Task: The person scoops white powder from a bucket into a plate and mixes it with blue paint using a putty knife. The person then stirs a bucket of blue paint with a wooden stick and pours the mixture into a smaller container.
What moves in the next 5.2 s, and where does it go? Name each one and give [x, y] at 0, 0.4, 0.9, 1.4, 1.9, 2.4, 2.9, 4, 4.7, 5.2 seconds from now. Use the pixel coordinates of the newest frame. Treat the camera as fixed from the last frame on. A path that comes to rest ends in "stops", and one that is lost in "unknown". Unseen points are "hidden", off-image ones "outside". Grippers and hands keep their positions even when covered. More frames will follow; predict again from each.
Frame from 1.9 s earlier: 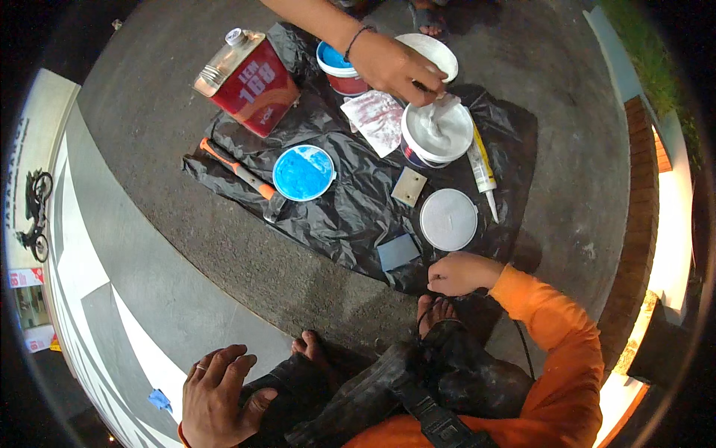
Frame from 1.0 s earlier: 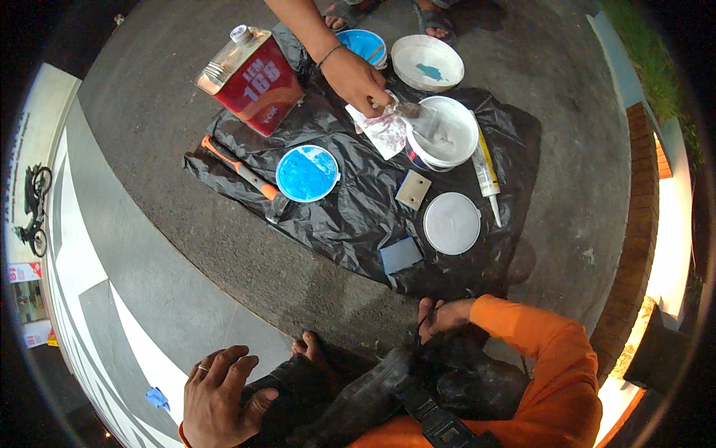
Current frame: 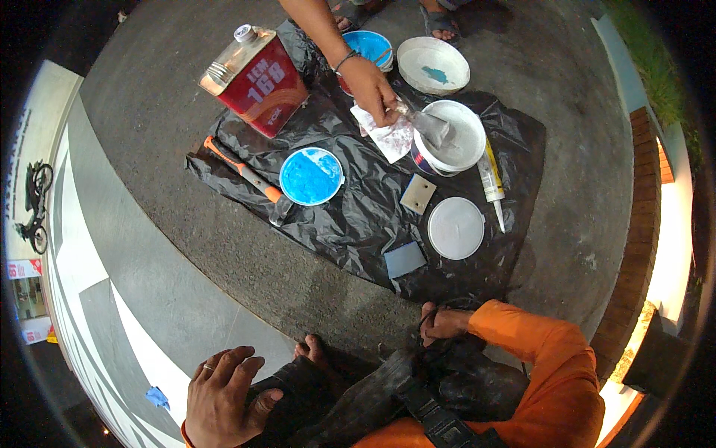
metal putty knife: [422, 122] [398, 107] [418, 105] [401, 106] [412, 95] [392, 103] [395, 107] [433, 136] [435, 122] [432, 115]
white mixing plate: [433, 65] [433, 65] [433, 65] [433, 65] [433, 65] [433, 65] [433, 65] hidden [477, 65] [487, 69]

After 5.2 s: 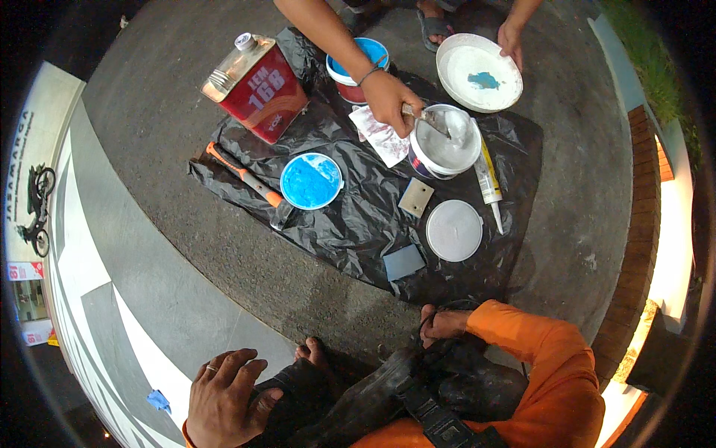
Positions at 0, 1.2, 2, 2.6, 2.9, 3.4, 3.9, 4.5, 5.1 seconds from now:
metal putty knife: [430, 120] [442, 106] [441, 102] [460, 80] [457, 75] [462, 60] [458, 65] [436, 139] [429, 128]
white mixing plate: [479, 73] [482, 80] [479, 81] [482, 83] [481, 82] [482, 83] [483, 83] [494, 79] [492, 78]

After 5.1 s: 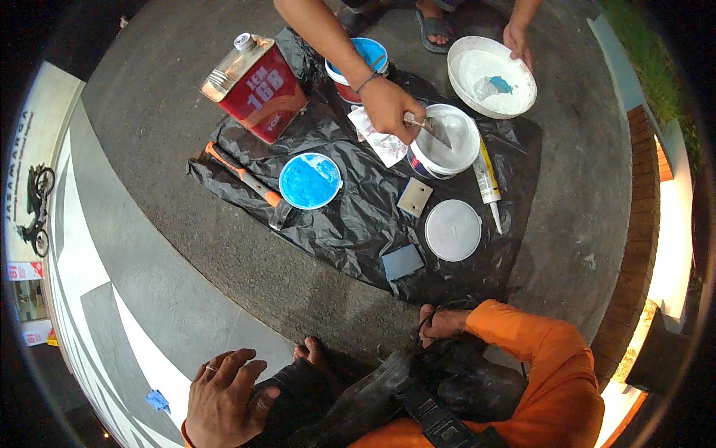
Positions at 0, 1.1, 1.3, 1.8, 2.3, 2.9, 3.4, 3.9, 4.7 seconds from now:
metal putty knife: [428, 128] [451, 84] [463, 76] [456, 71] [453, 77] [441, 108] [435, 130] [432, 122] [468, 69]
white mixing plate: [491, 77] [484, 83] [482, 83] [480, 83] [478, 83] [490, 84] [495, 82] [498, 83] [490, 88]

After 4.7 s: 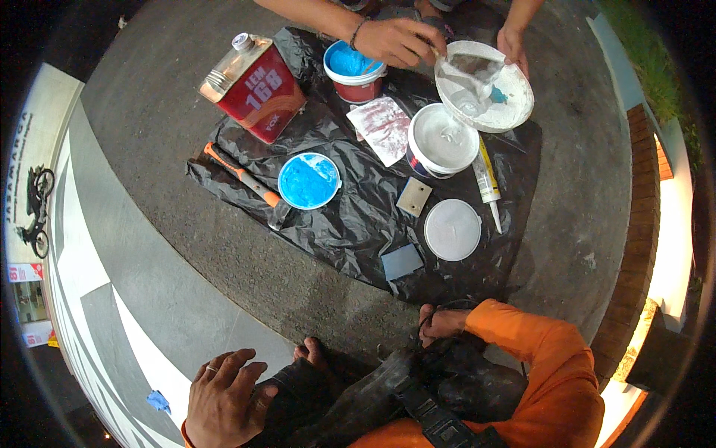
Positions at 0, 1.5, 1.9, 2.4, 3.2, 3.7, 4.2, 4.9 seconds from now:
metal putty knife: [462, 68] [445, 80] [445, 76] [439, 79] [435, 72] [342, 24] [380, 26] [385, 24]
white mixing plate: [483, 86] [478, 86] [478, 89] [488, 86] [485, 86] [446, 56] [434, 50] [432, 43]

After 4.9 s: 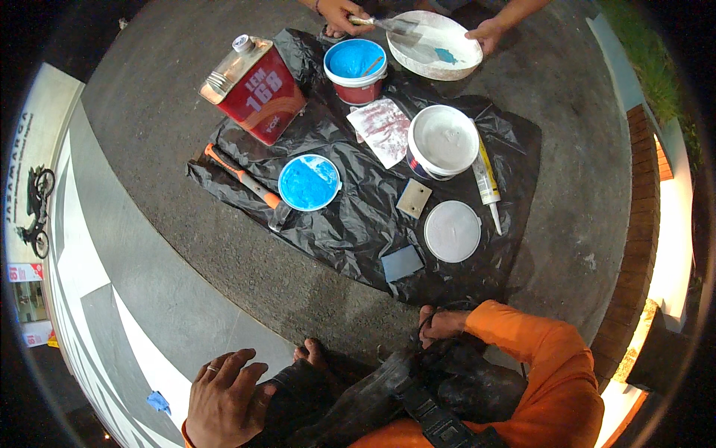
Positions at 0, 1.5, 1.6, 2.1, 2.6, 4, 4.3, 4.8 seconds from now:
metal putty knife: [387, 25] [368, 28] [359, 28] [369, 25] [368, 24] [341, 48] [344, 45] [324, 26]
white mixing plate: [434, 45] hidden [432, 46] [425, 41] hidden [437, 59] [445, 59] [425, 50]

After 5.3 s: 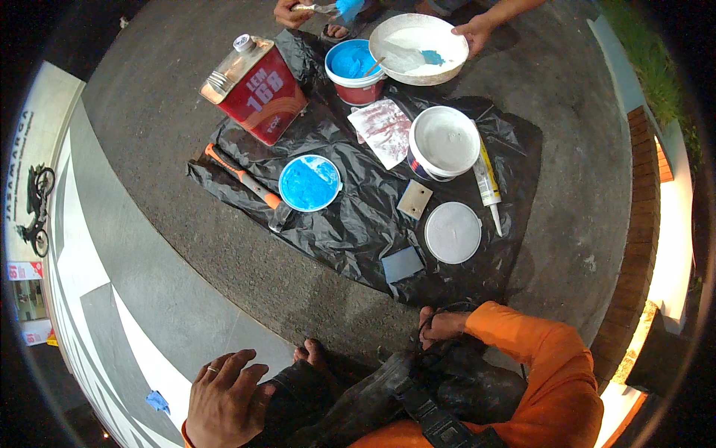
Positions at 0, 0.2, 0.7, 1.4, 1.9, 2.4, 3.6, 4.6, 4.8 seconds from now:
metal putty knife: [329, 9] [352, 3] [360, 23] [331, 33] [333, 40] [344, 48] [357, 19] [345, 30] [340, 25]
white mixing plate: [416, 47] [413, 45] [415, 45] [419, 46] [431, 54] hidden [415, 49] [421, 49] [422, 49]

